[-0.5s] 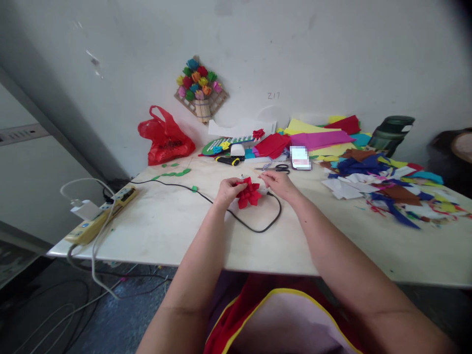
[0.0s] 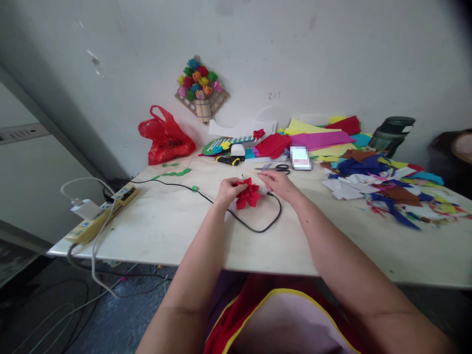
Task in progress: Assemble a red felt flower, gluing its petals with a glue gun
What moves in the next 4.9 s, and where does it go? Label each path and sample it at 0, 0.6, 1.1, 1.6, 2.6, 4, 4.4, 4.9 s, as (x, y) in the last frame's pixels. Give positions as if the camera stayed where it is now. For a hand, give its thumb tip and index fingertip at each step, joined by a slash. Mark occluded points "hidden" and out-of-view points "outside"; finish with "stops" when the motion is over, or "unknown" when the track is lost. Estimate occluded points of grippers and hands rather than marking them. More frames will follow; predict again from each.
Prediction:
right hand: (258, 176)/(255, 178) (257, 181)/(249, 179) (256, 184)/(248, 182) (254, 185)/(246, 182) (254, 185)/(244, 181) (249, 182)/(247, 187) stops

